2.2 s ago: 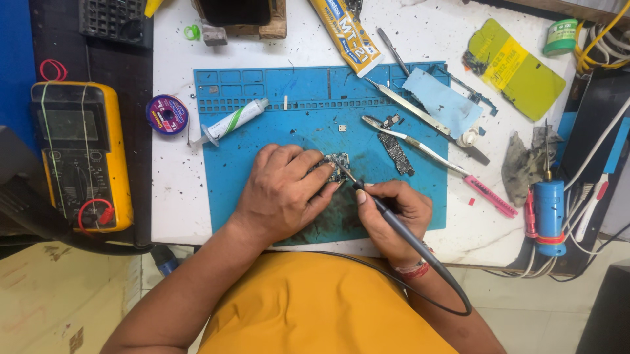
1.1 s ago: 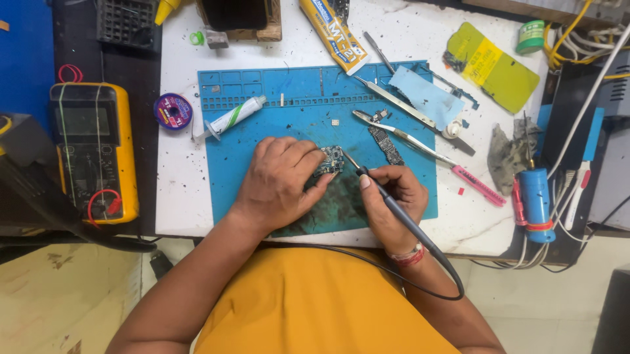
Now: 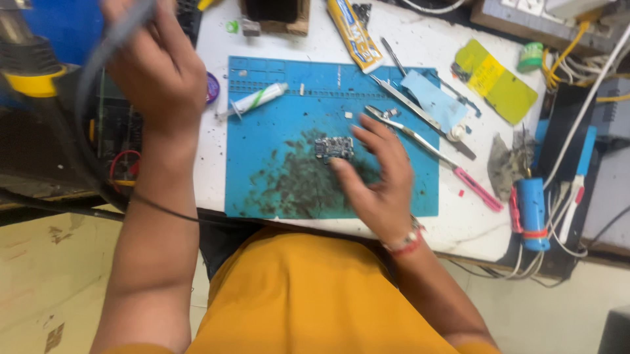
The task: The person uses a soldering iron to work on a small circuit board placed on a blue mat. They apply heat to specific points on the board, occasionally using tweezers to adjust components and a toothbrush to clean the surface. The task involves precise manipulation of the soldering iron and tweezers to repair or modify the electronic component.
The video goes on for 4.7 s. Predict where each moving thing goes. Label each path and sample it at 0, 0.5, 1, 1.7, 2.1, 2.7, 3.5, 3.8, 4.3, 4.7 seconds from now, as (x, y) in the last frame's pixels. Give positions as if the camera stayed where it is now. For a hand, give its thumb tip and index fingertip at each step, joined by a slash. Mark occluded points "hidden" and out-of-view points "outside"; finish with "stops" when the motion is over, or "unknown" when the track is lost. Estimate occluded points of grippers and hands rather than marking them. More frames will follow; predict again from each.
grey soldering iron: (123, 31) hidden hidden hidden hidden outside stops
white toothbrush: (418, 140) (418, 140) (418, 140) (408, 109) (357, 155) (355, 155) (357, 136) (393, 150) (384, 151) (366, 156)
right hand: (334, 163)/(354, 129) (385, 192)/(395, 182) (389, 186)/(397, 178) (417, 123)/(418, 113) (368, 173)/(359, 151) (372, 179)/(356, 148) (370, 156)/(364, 137) (394, 161)/(400, 144) (387, 159)/(386, 147) (384, 168)/(367, 152)

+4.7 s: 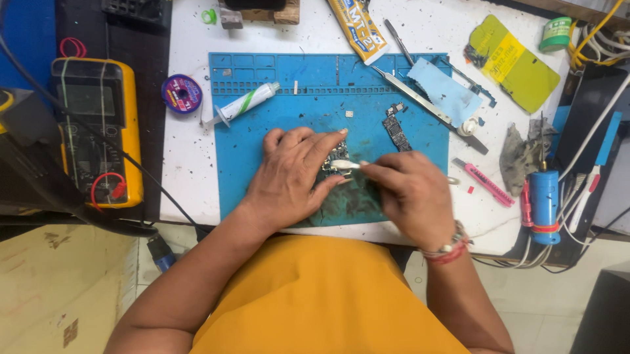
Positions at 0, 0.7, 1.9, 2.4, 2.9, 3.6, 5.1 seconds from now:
small square circuit board: (336, 158) (333, 157) (331, 162) (330, 159) (332, 150) (340, 153) (338, 145)
white toothbrush: (366, 167) (358, 165) (442, 144) (446, 147) stops
silver metal tweezers: (412, 95) (412, 95) (412, 95) (412, 95) (412, 95) (395, 77) (403, 158)
white and green flux syringe: (246, 102) (246, 102) (246, 102) (246, 102) (246, 102) (246, 102) (308, 131)
left hand: (341, 181)/(340, 133) (340, 182)/(340, 136) (341, 185)/(338, 139) (338, 167)/(323, 128) (326, 166)/(324, 133) (337, 175)/(332, 132) (307, 138)/(310, 119)
right hand: (386, 181)/(368, 166) (384, 177)/(363, 164) (399, 152)/(402, 145) (355, 167)/(369, 150) (344, 170)/(343, 150) (409, 86)/(405, 78) (374, 151)/(376, 136)

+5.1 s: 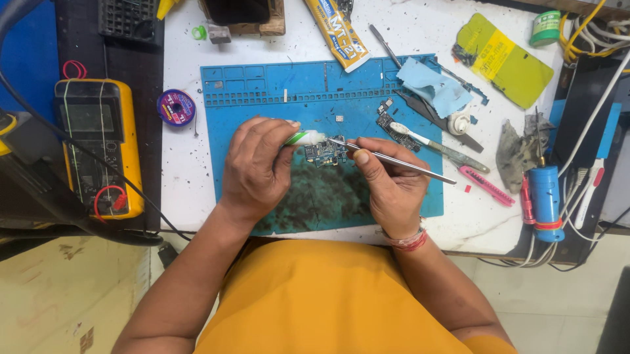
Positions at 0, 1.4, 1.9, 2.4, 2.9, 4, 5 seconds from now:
silver metal tweezers: (394, 160) (385, 182) (380, 183) stops
white and green flux syringe: (293, 138) (244, 95) stops
left hand: (294, 144)/(294, 125) (326, 175)/(315, 142) stops
right hand: (360, 155)/(362, 140) (357, 163)/(359, 154) (352, 165)/(354, 155) stops

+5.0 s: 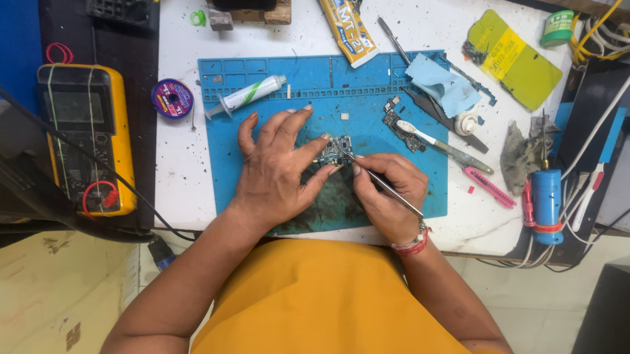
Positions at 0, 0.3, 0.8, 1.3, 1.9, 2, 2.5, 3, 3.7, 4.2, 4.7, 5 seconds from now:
silver metal tweezers: (384, 184) (385, 186) (388, 189) (391, 163) (396, 158) (395, 158) (395, 157) (390, 160) stops
left hand: (332, 172)/(325, 142) (330, 173)/(324, 144) (328, 178)/(327, 140) (329, 180)/(324, 136) (332, 182)/(330, 124) (328, 186)/(329, 123) (324, 181)/(327, 127) (325, 182)/(329, 132) stops
right hand: (359, 166)/(359, 158) (359, 167)/(360, 160) (360, 167)/(364, 162) (372, 159)/(380, 141) (368, 156)/(373, 150) (366, 155)/(370, 151) (362, 154)/(367, 152) stops

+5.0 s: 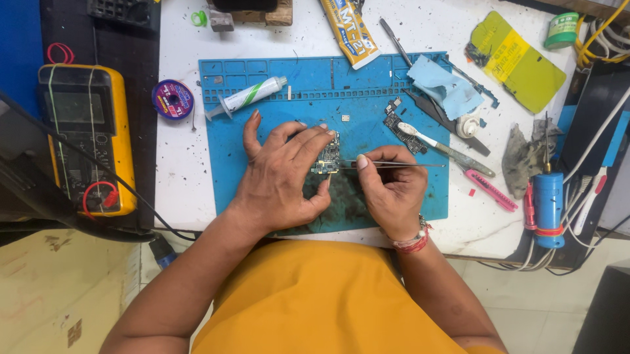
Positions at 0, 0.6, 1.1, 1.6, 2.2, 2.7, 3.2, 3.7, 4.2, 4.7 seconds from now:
grey soldering iron: hidden hidden hidden outside (64, 94) (336, 190) (458, 140) (392, 202) (390, 213) (383, 211)
silver metal tweezers: (392, 164) (409, 136) (377, 135) (384, 123) (386, 137) stops
left hand: (324, 184)/(328, 136) (324, 183)/(328, 137) (313, 183)/(333, 142) (128, 90)/(64, 40) (72, 130)/(73, 88) (343, 268)/(341, 255) outside/(386, 321) (317, 176)/(309, 143) (313, 177)/(311, 151) (314, 177)/(310, 148)
right hand: (364, 159)/(367, 159) (383, 150)/(396, 161) (352, 178)/(371, 158) (359, 180)/(369, 160) outside (383, 225)/(405, 225) (448, 120)/(461, 79) (366, 174)/(372, 156) (351, 181)/(360, 179) (345, 179)/(356, 178)

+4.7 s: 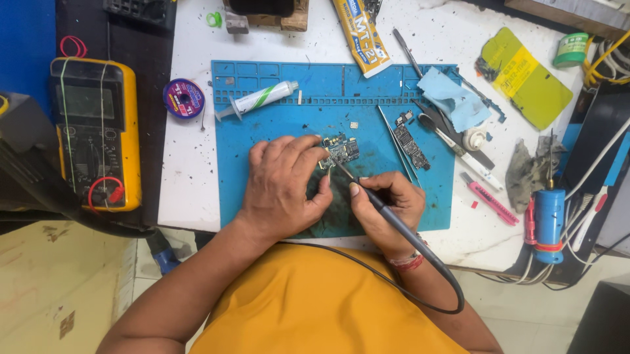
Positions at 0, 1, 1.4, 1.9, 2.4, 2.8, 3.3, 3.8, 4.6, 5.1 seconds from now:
grey soldering iron: (392, 218) (391, 218) (392, 220) (391, 220) (389, 218) (399, 210) (419, 209) (422, 211) (395, 213) (394, 211)
small square circuit board: (340, 152) (341, 152) (340, 153) (340, 152) (339, 153) (339, 150) (341, 150) (348, 165) (343, 158) (342, 157)
left hand: (325, 182)/(324, 154) (326, 181)/(323, 158) (326, 181)/(323, 158) (327, 182)/(322, 158) (327, 181)/(323, 160) (331, 181)/(321, 158) (322, 187)/(355, 150) (338, 186)/(348, 139) (335, 182)/(332, 158) (335, 181)/(332, 157)
right hand: (355, 185)/(366, 185) (356, 187)/(365, 184) (355, 185)/(364, 184) (355, 185)/(364, 184) (355, 185)/(363, 184) (374, 181)/(385, 176) (400, 178)/(410, 168) (401, 175)/(410, 165) (361, 181)/(370, 178) (360, 180)/(369, 178)

